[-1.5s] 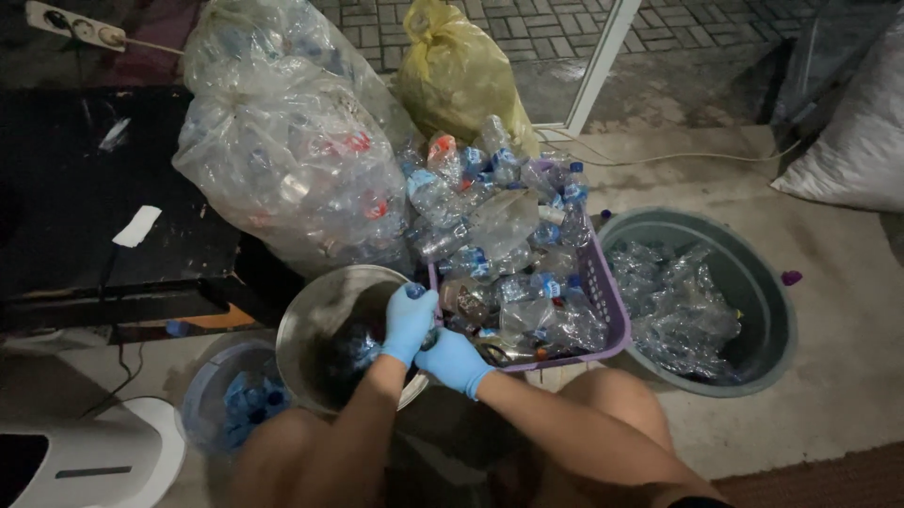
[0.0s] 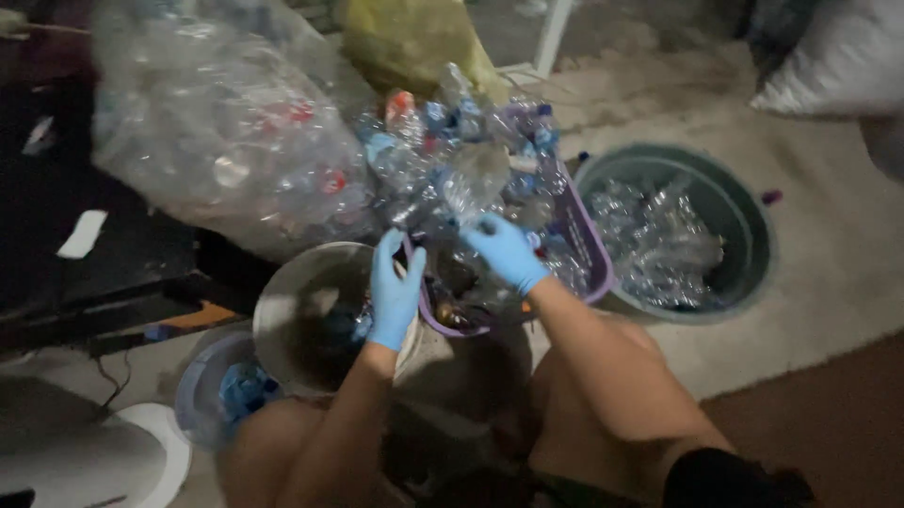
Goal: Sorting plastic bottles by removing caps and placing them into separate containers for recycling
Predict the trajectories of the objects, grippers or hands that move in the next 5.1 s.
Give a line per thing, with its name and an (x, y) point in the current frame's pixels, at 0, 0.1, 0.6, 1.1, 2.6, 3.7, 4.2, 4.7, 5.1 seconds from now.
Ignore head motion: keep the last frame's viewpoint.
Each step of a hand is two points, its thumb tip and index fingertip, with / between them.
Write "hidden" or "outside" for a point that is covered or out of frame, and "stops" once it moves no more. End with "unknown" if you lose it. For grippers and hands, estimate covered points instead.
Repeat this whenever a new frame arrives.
crumpled clear plastic bottle: (463, 206) (498, 186) (638, 171) (667, 258) (625, 222) hidden hidden hidden hidden
small clear bottle with dark neck ring: hidden hidden hidden hidden hidden (515, 211) (520, 194) (455, 282) (420, 316)
dark bottle cap: hidden hidden hidden hidden hidden hidden (533, 157) (436, 240) (395, 288)
left hand: (423, 251)/(395, 231) (447, 280)/(428, 258) (452, 309)/(447, 286) (450, 303)/(443, 284) (461, 293)/(448, 278) (456, 300)/(442, 281) (447, 291)/(438, 280) (374, 273)/(390, 270) (377, 264)/(395, 271)
right hand: (461, 240)/(467, 230) (499, 216)/(502, 211) (636, 187)/(631, 188) (655, 276)/(649, 279) (632, 219)/(637, 213) (524, 226)/(521, 206) (525, 184)/(523, 177) (438, 270)/(432, 236) (408, 326)/(395, 309)

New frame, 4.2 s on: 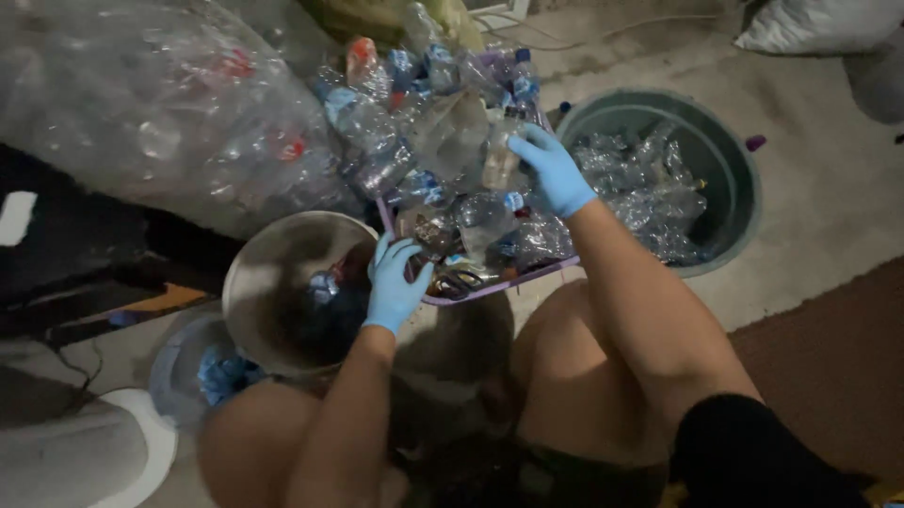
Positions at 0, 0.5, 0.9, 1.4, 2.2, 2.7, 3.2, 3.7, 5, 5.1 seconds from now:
small clear bottle with dark neck ring: (500, 155) (435, 256) (399, 294) (393, 281) (398, 260) (403, 263) (391, 268) (383, 264) stops
dark bottle cap: (513, 113) (412, 212) (370, 267) (362, 268) (367, 256) (266, 280) hidden hidden hidden hidden
left hand: (429, 263)/(418, 251) (347, 251)/(364, 246) (348, 243)/(369, 249) (371, 250)/(351, 283) (380, 252)/(377, 235) (285, 276)/(275, 262) (203, 366)/(200, 372) (232, 292)/(224, 284) (373, 242)/(360, 229) (373, 245)/(364, 233)
right hand: (506, 144)/(503, 137) (415, 245)/(407, 207) (388, 306)/(373, 288) (383, 308)/(389, 284) (394, 283)/(402, 248) (383, 286)/(396, 252) (373, 290)/(386, 264) (358, 280)/(376, 251) (384, 280)/(381, 234) (380, 279)/(381, 234)

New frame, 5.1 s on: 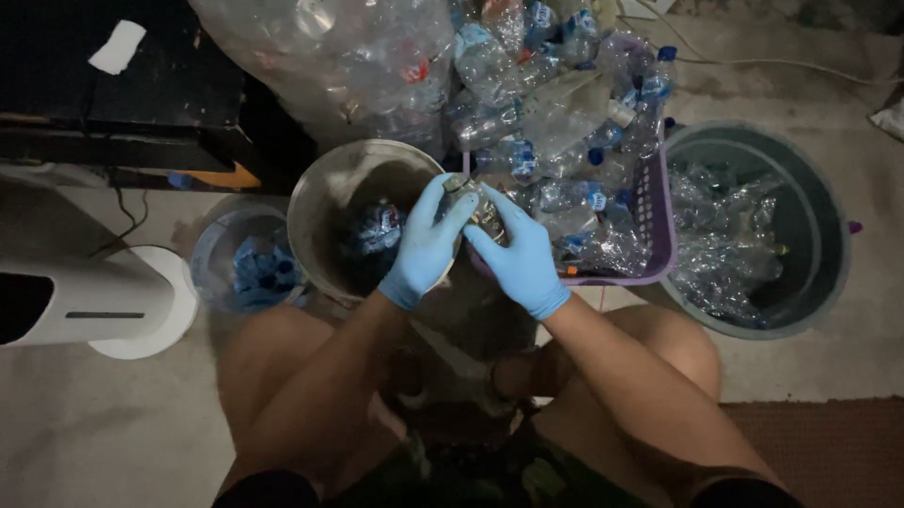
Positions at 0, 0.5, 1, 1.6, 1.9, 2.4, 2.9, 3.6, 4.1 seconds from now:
left hand: (470, 194)/(463, 178) (455, 186)/(449, 166) (477, 205)/(473, 170) (462, 196)/(459, 166) (475, 205)/(471, 169) (471, 200)/(466, 173) (486, 205)/(471, 185) (479, 206)/(475, 211) (464, 187)/(477, 167)
right hand: (467, 229)/(483, 185) (493, 220)/(482, 191) (484, 218)/(489, 196) (472, 231)/(470, 197) (477, 223)/(476, 196) (475, 235)/(486, 194) (465, 240)/(483, 179) (469, 243)/(494, 169) (472, 262)/(467, 207)

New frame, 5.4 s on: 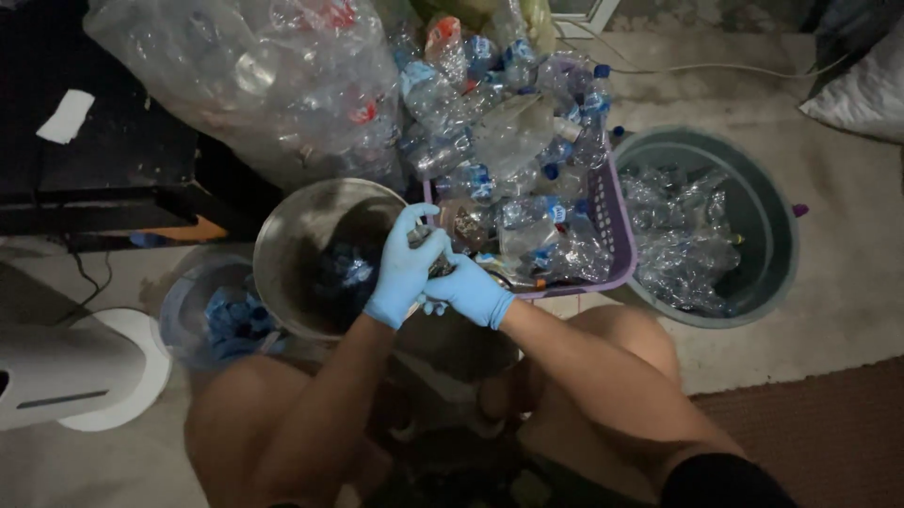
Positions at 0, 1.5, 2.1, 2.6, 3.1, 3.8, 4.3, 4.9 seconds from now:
small clear bottle with dark neck ring: (432, 257) (506, 171) (681, 249) (710, 246) (717, 260) stops
Aqua bottle with blue label: (536, 210) (536, 210) (536, 210) (536, 210) (536, 210) (513, 201) (587, 162) (458, 215)
blue bottle cap: (582, 207) (582, 207) (582, 207) (582, 207) hidden hidden (615, 119) (489, 137)
left hand: (444, 233)/(441, 212) (431, 216)/(394, 189) (452, 260)/(420, 219) (456, 257)/(422, 218) (455, 257)/(426, 217) (456, 256)/(430, 217) (457, 256)/(432, 221) (478, 290)/(426, 203)
right hand: (421, 290)/(419, 278) (461, 191)/(484, 174) (715, 235)/(709, 250) (678, 230)/(693, 232) (569, 184)/(576, 174) (536, 178)/(543, 187) (574, 141)/(593, 146) (449, 211)/(477, 211)

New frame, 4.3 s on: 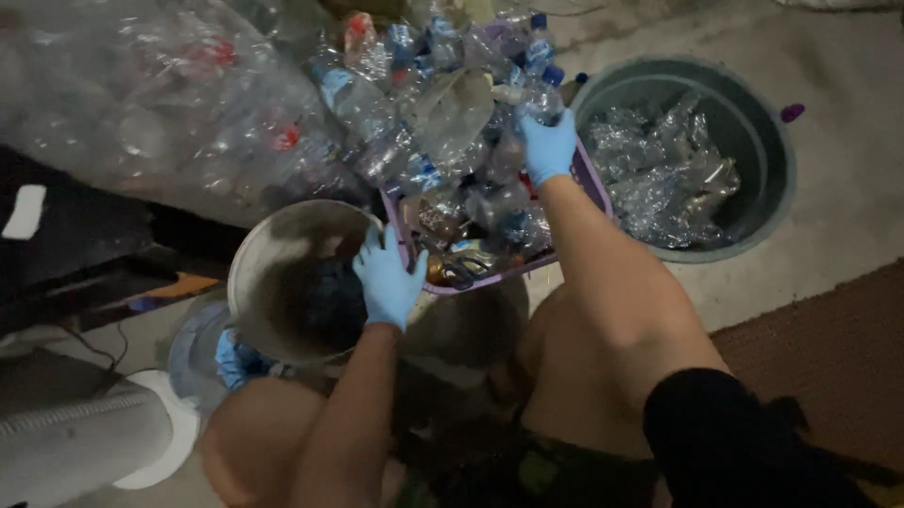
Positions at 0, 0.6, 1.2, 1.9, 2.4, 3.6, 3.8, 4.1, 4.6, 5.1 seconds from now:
Aqua bottle with blue label: (525, 130) (365, 233) (373, 238) (356, 286) (357, 280) (361, 260) (335, 279) (297, 300) (275, 314) (321, 258)
blue bottle cap: (552, 75) (397, 138) (394, 145) (333, 254) (338, 254) (235, 276) (200, 302) (206, 331) hidden hidden
left hand: (425, 256)/(391, 227) (426, 293)/(359, 218) (413, 291)/(363, 216) (334, 255)/(323, 239) (332, 264)/(321, 243) (238, 285)/(236, 271) (201, 304)/(192, 294) (208, 338)/(212, 341) (172, 337)/(173, 331) (364, 227)/(334, 197)
right hand: (513, 111)/(536, 109) (365, 226)/(397, 218) (370, 254)/(375, 203) (393, 308)/(358, 253) (399, 299)/(362, 245) (392, 283)/(371, 226) (368, 303)/(350, 244) (346, 312)/(324, 266) (325, 326)/(299, 272) (342, 289)/(356, 239)

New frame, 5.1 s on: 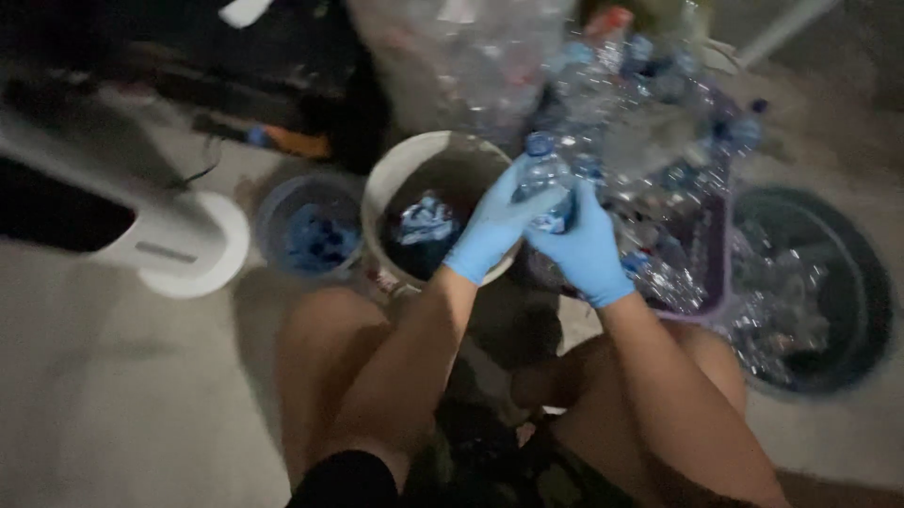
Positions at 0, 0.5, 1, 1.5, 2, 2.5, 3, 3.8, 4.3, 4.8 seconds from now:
Aqua bottle with blue label: (545, 193) (601, 216) (529, 185) (519, 215) (508, 189) (509, 192) (509, 192) (512, 202) (547, 228) (600, 232)
dark-handled scissors: hidden hidden (579, 268) (570, 266) (590, 290) (567, 295) (566, 292) (572, 254) hidden hidden
left hand: (570, 188)/(545, 148) (617, 196)/(589, 163) (543, 160)/(519, 126) (534, 191)/(540, 192) (509, 151)/(515, 155) (535, 156)/(511, 136) (531, 162)/(510, 137) (536, 187)/(522, 160) (565, 200)/(545, 167) (600, 261)/(587, 234)
right hand: (517, 229)/(553, 194) (574, 263)/(606, 238) (586, 267)/(593, 247) (572, 287)/(579, 270) (595, 303)/(562, 288) (560, 301)/(542, 294) (554, 305)/(542, 295) (571, 275)/(580, 267) (575, 251)/(568, 229) (599, 233)/(596, 226)

